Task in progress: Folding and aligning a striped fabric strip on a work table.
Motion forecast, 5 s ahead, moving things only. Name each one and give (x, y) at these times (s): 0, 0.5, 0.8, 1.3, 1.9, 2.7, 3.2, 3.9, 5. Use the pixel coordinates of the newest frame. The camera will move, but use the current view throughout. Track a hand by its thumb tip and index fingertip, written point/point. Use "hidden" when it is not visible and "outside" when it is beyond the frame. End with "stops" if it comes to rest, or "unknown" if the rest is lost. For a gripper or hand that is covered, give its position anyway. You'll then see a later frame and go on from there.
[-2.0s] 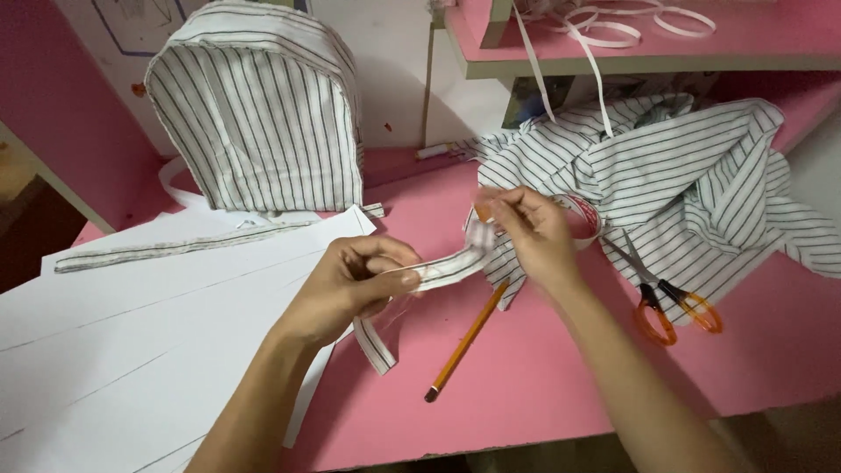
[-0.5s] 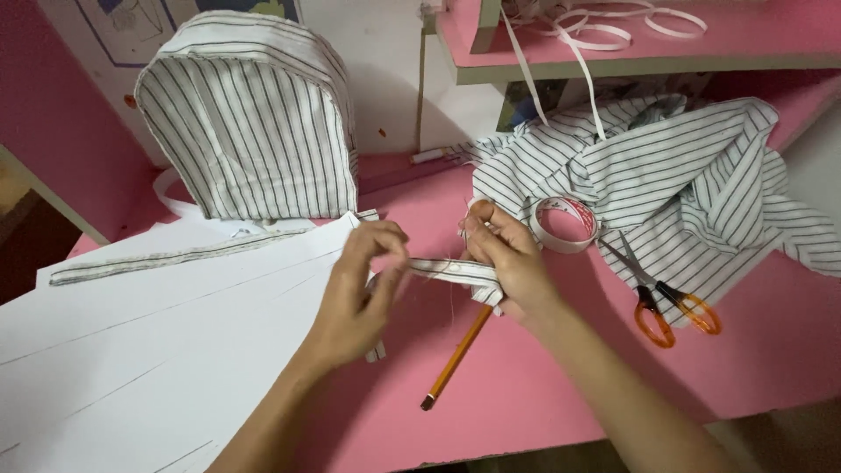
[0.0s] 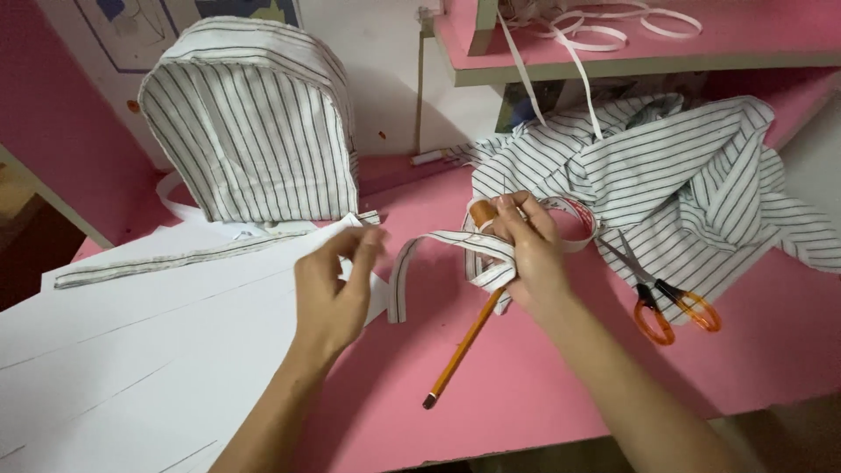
striped fabric strip: (467, 242) (461, 245) (459, 247) (461, 246) (462, 249) (431, 291) (427, 301) (366, 218) (322, 226)
sewing needle with thread: (502, 192) (493, 192) (491, 193) (495, 193) (490, 196) (445, 232) hidden hidden hidden
left hand: (380, 228)/(392, 247) (428, 282)/(428, 283) (414, 285)/(418, 276) (422, 283)/(430, 269) (305, 209)/(325, 212) (437, 295)/(442, 284) (432, 311)/(440, 305) (344, 244)/(347, 246) (353, 247)/(351, 242)
right hand: (502, 198)/(499, 207) (492, 204)/(491, 212) (489, 207)/(486, 215) (492, 206)/(488, 211) (490, 205)/(489, 216) (446, 242)/(442, 254) (455, 244)/(457, 240) (571, 185)/(567, 191) (456, 244)/(453, 243)

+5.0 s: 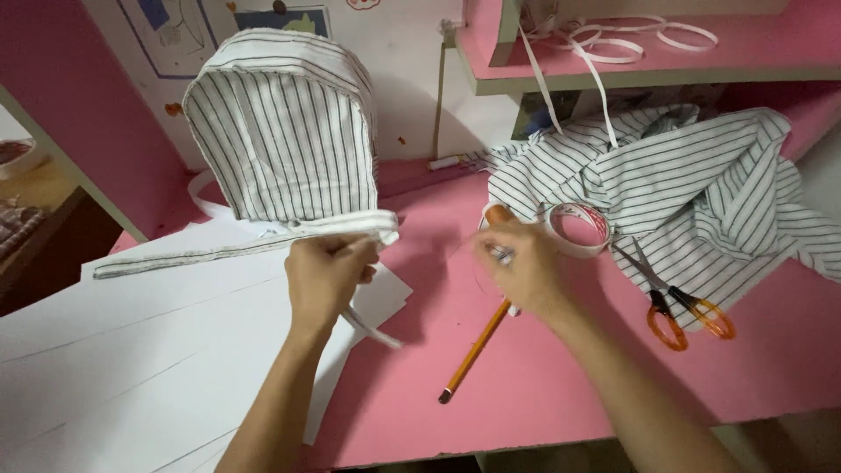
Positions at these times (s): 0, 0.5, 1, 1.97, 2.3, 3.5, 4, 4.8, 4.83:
striped fabric strip: (344, 226) (422, 250) (422, 250) (419, 251) (419, 252) (476, 247) (462, 267) (461, 275) (460, 277)
left hand: (373, 247)/(371, 241) (416, 264)/(422, 251) (415, 258)/(419, 254) (418, 258)/(420, 251) (419, 257)/(422, 252) (447, 276)/(452, 265) (446, 274)/(442, 256) (432, 278)/(436, 265) (434, 279)/(438, 266)
right hand: (472, 247)/(469, 245) (447, 265)/(436, 256) (441, 278)/(429, 268) (444, 275)/(427, 267) (444, 274)/(428, 267) (439, 256)/(432, 266) (450, 264)/(438, 258) (454, 270)/(440, 266) (455, 271)/(440, 267)

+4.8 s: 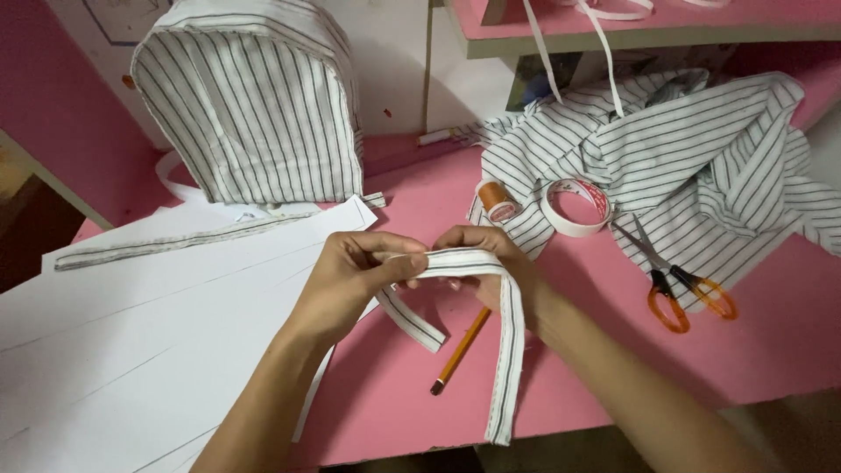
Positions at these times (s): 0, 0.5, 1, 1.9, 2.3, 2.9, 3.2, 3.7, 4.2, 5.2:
striped fabric strip: (453, 261) (452, 253) (426, 262) (378, 179) (376, 213) (430, 239) (405, 204) (269, 157) (345, 180) (417, 238)
left hand: (425, 265)/(429, 251) (420, 260)/(420, 253) (419, 258)/(420, 256) (341, 214)/(348, 213) (358, 211)/(361, 203) (412, 249)/(415, 245) (373, 230)/(378, 219) (244, 192)/(250, 190) (333, 201)/(343, 204) (410, 253)/(410, 240)
right hand: (447, 255)/(432, 251) (443, 259)/(431, 251) (428, 246)/(426, 244) (475, 208)/(468, 206) (452, 238)/(450, 220) (431, 245)/(429, 246) (474, 217)/(475, 211) (590, 182)/(590, 170) (653, 157)/(642, 164) (434, 251)/(421, 249)

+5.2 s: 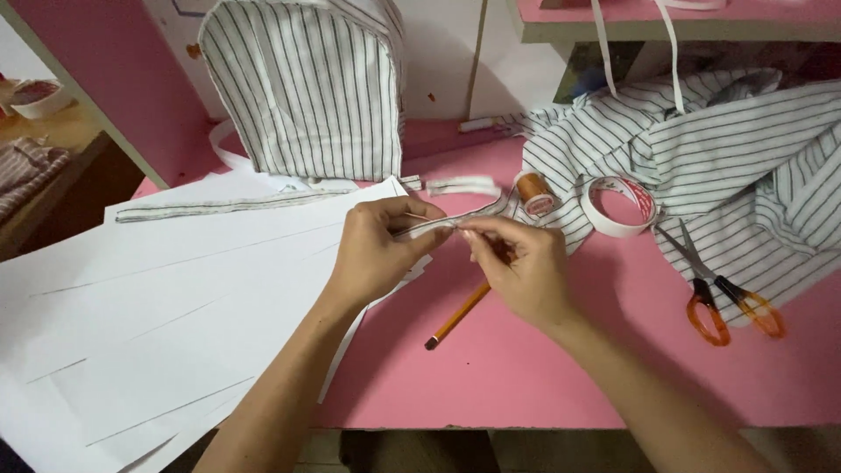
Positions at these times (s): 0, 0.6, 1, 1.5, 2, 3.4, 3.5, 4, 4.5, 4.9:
striped fabric strip: (453, 221) (456, 217) (457, 216) (457, 222) (466, 214) (470, 248) (444, 209) (428, 204) (479, 279) (476, 262)
left hand: (445, 235)/(446, 222) (445, 232)/(445, 222) (448, 233)/(447, 221) (446, 236)/(449, 230) (451, 232)/(458, 231) (432, 259)/(449, 244) (406, 222)/(418, 206) (393, 225)/(401, 210) (462, 287)/(474, 273) (444, 271)/(458, 255)
right hand: (469, 235)/(457, 232) (468, 235)/(455, 230) (470, 234)/(457, 229) (472, 239)/(456, 234) (474, 227)/(464, 222) (623, 166)/(629, 179) (652, 165)/(652, 163) (556, 172)/(561, 170) (484, 275)/(473, 268) (567, 172)/(570, 175)

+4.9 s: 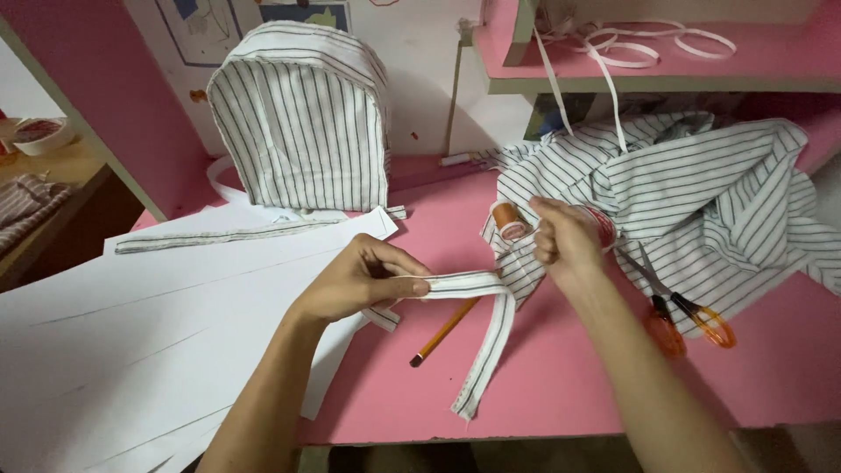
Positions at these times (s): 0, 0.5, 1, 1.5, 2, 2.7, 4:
striped fabric strip: (453, 284) (447, 285) (462, 299) (462, 240) (506, 240) (471, 274) (386, 258)
left hand: (425, 293)/(437, 278) (408, 296)/(418, 280) (432, 300)/(443, 281) (415, 251)/(420, 241) (402, 229)/(404, 213) (451, 261)/(449, 234) (399, 216)/(418, 226)
right hand: (535, 202)/(538, 206) (586, 201)/(591, 206) (498, 216)/(492, 222) (492, 228)/(492, 239) (498, 214)/(501, 226) (468, 250)/(459, 248) (466, 288)/(444, 254)

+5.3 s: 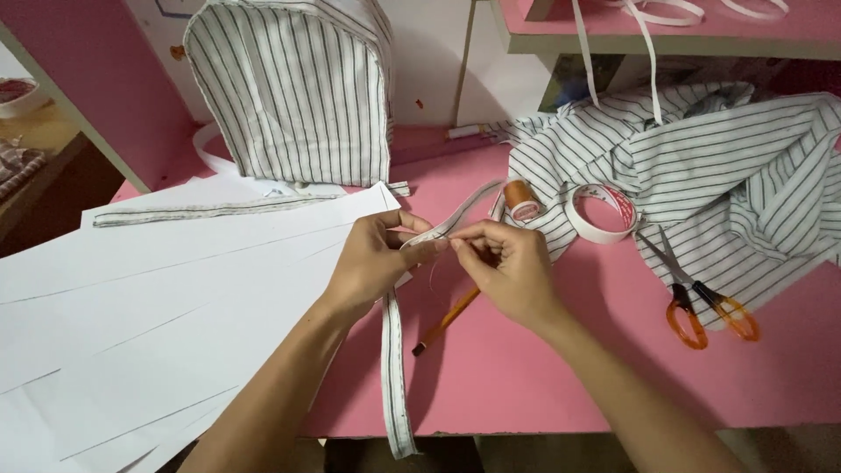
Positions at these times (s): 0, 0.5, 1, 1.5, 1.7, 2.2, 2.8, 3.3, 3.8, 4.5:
striped fabric strip: (418, 242) (423, 239) (423, 238) (427, 238) (435, 242) (445, 227) (443, 225) (452, 253) (479, 255) (451, 222)
left hand: (448, 250)/(438, 238) (444, 252)/(440, 239) (438, 245)/(435, 240) (438, 245)/(438, 240) (438, 246)/(441, 240) (435, 232)/(446, 237) (437, 230)/(439, 239) (451, 244)/(460, 185) (446, 259)/(450, 254) (421, 225)/(413, 231)
right hand: (459, 244)/(449, 241) (459, 245)/(448, 241) (460, 246)/(445, 242) (461, 245)/(449, 244) (461, 247)/(450, 248) (460, 232)/(451, 230) (451, 237)/(446, 240) (457, 243)/(455, 247) (461, 231)/(456, 238) (502, 200)/(500, 194)

